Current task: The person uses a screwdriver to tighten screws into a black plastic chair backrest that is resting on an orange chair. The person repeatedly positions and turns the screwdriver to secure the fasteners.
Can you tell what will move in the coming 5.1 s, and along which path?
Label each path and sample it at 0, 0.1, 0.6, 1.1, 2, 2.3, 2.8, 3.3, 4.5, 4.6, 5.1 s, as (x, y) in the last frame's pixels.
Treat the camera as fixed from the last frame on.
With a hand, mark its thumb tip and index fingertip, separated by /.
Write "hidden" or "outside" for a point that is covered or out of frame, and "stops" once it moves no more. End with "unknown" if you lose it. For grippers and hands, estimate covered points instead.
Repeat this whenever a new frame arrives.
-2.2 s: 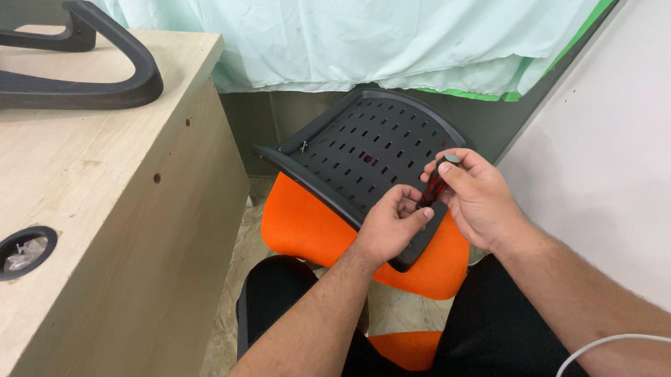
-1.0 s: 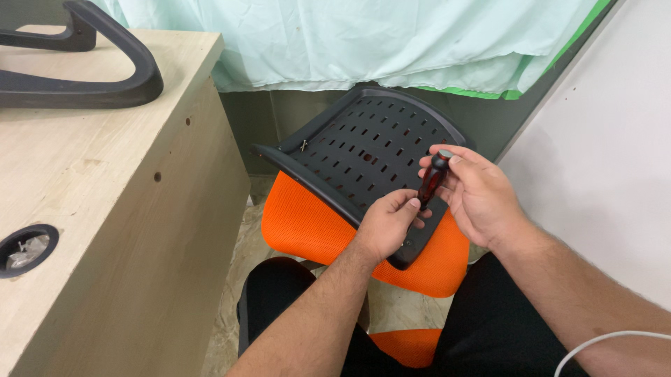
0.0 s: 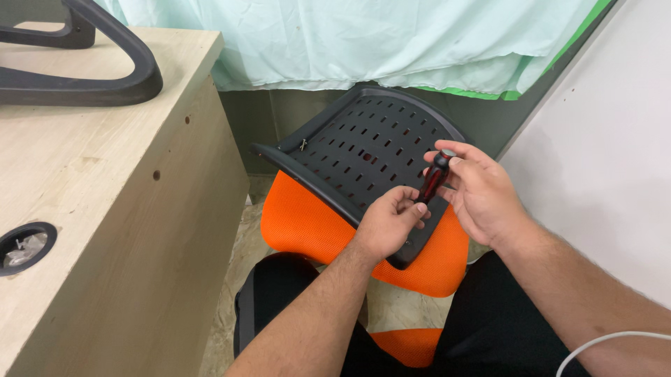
left hand: (423, 204)/(425, 199) (421, 200)/(428, 197) (423, 208)/(423, 201) (422, 203)/(427, 199) (417, 202)/(424, 197) (419, 202)/(425, 195) (422, 206)/(425, 200) (422, 207)/(422, 198) (399, 247)/(393, 243) (402, 249)/(390, 240) (401, 240)/(396, 242)
right hand: (455, 161)/(440, 148) (453, 161)/(437, 147) (448, 160)/(438, 150) (452, 159)/(435, 147) (451, 160)/(433, 148) (453, 160)/(434, 148) (439, 164)/(434, 149) (444, 160)/(437, 151) (434, 178)/(424, 156) (442, 174)/(426, 151) (435, 176)/(426, 152)

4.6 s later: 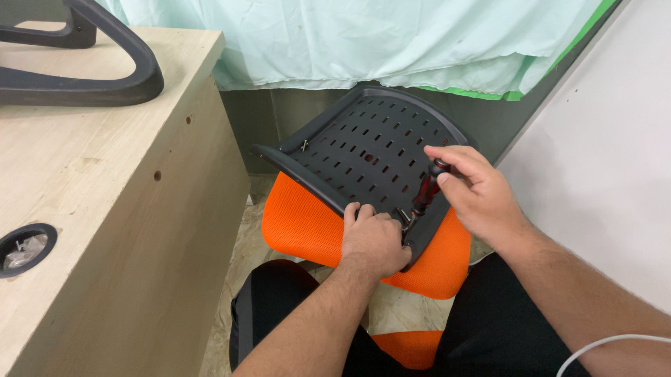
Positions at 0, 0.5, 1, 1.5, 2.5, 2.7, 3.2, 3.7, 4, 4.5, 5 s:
left hand: (403, 251)/(391, 242) (402, 242)/(397, 244) (402, 250)/(391, 242) (394, 249)/(394, 244) (429, 242)/(409, 225) (437, 216)/(429, 204) (432, 215)/(425, 206) (432, 214)/(426, 205) (428, 211)/(425, 205) (427, 201)/(430, 204) (422, 197)/(432, 208)
right hand: (443, 177)/(427, 153) (436, 178)/(427, 154) (446, 174)/(423, 158) (434, 179)/(423, 156) (448, 168)/(430, 156) (443, 168)/(428, 154) (445, 163)/(436, 154) (452, 160)/(436, 161) (447, 165)/(436, 161) (450, 162)/(433, 163) (456, 159)/(431, 163)

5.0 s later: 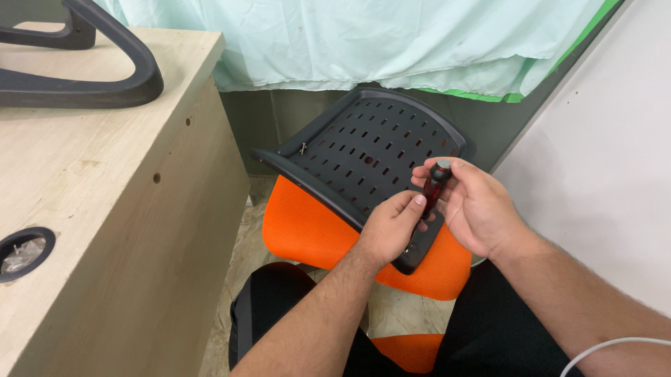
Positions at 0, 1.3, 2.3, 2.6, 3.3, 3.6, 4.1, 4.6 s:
left hand: (422, 198)/(432, 209) (429, 201)/(434, 201) (432, 206)/(432, 204) (433, 205)/(430, 203) (428, 196)/(437, 195) stops

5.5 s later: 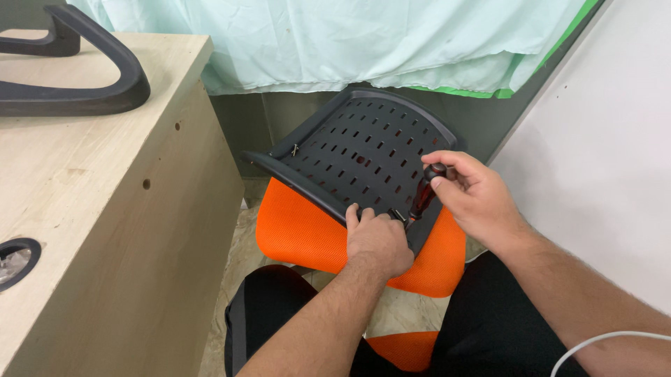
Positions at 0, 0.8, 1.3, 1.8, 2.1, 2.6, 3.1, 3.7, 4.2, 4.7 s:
left hand: (397, 251)/(390, 244) (398, 252)/(390, 246) (407, 278)/(393, 245) (403, 279)/(394, 248) (403, 279)/(399, 252) (401, 275)/(391, 245) (402, 274)/(389, 245) (400, 272)/(389, 244) stops

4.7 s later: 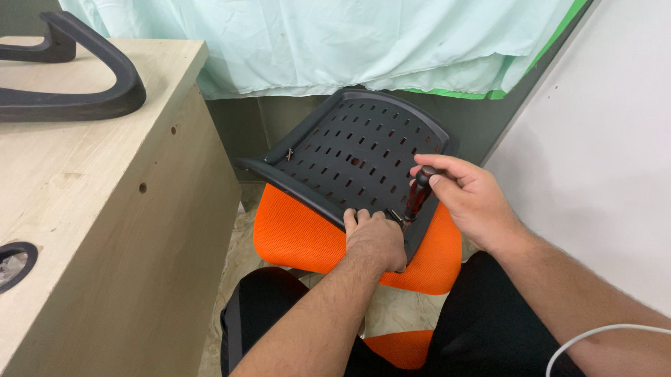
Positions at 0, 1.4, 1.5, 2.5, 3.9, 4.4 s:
left hand: (394, 269)/(385, 250) (424, 214)/(419, 197) (428, 214)/(421, 200) (429, 204)/(427, 199) (422, 203)/(424, 196) (421, 200)/(431, 197)
right hand: (432, 178)/(416, 162) (442, 165)/(424, 164) (436, 165)/(426, 165) (435, 172)/(430, 166) (441, 168)/(422, 164) (452, 168)/(423, 164)

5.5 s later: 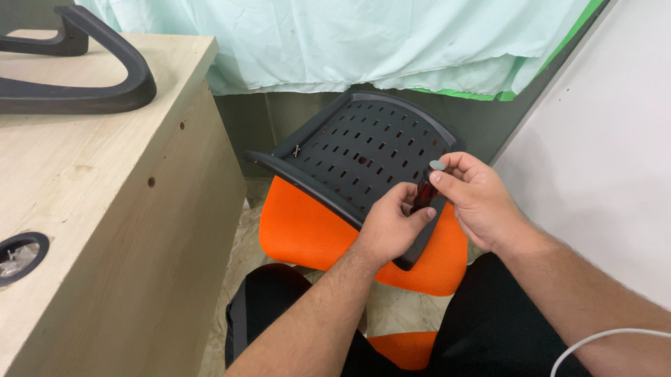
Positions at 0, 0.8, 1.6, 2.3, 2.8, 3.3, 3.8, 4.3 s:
left hand: (431, 212)/(425, 198) (427, 205)/(423, 197) stops
right hand: (435, 171)/(429, 163) (434, 169)/(432, 159) (450, 172)/(434, 161) (445, 173)/(430, 162) (442, 172)/(428, 164) (440, 172)/(430, 159) (439, 170)/(426, 161) (431, 172)/(427, 162)

